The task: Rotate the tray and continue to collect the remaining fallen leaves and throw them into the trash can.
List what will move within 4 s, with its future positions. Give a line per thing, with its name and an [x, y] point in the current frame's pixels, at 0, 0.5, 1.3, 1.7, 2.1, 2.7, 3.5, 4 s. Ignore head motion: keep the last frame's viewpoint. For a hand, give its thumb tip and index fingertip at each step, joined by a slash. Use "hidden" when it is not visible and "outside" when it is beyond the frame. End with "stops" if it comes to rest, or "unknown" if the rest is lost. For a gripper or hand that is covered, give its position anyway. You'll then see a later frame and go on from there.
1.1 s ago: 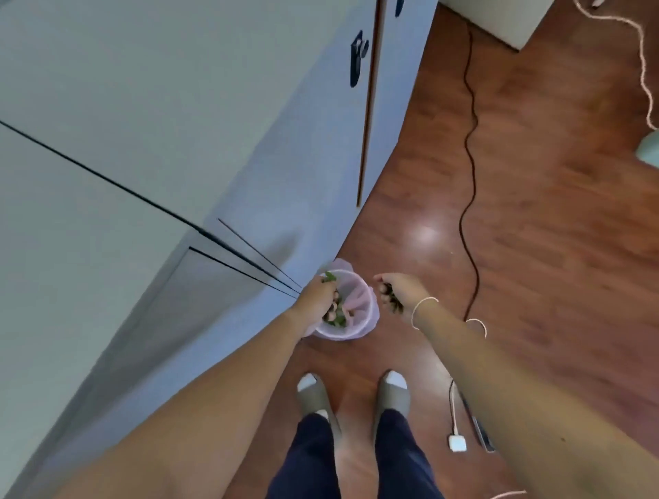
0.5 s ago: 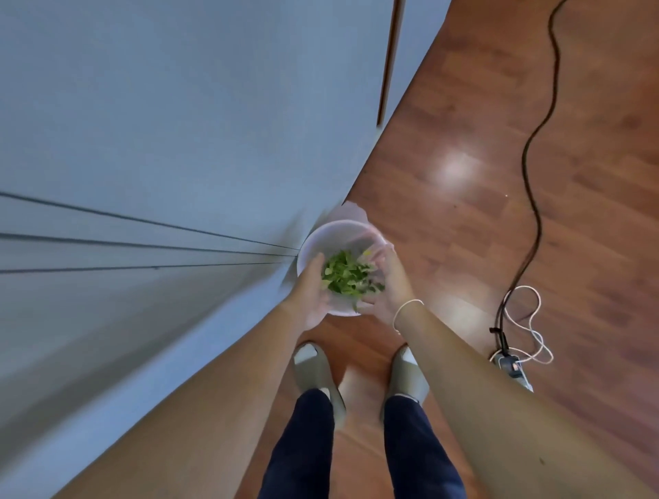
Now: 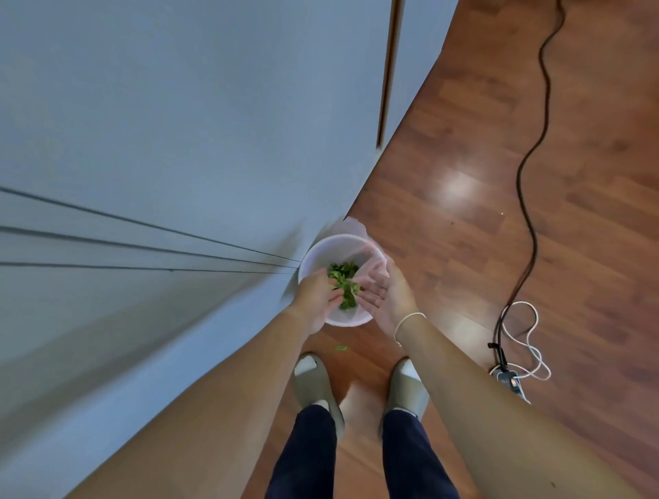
left hand: [332, 279]/[328, 272] [332, 289]/[315, 267] [333, 308]/[327, 294] [325, 372]/[332, 360] [343, 368]/[344, 358] [345, 347]/[344, 336] [331, 337]/[331, 337] [307, 324]/[309, 324]
right hand: [383, 259]/[366, 274] [395, 294]/[375, 309] [380, 311]/[369, 324] [357, 342]/[356, 341] [346, 345]/[349, 332] [332, 319]/[338, 311] [334, 321]/[341, 317] [343, 341]/[352, 326]

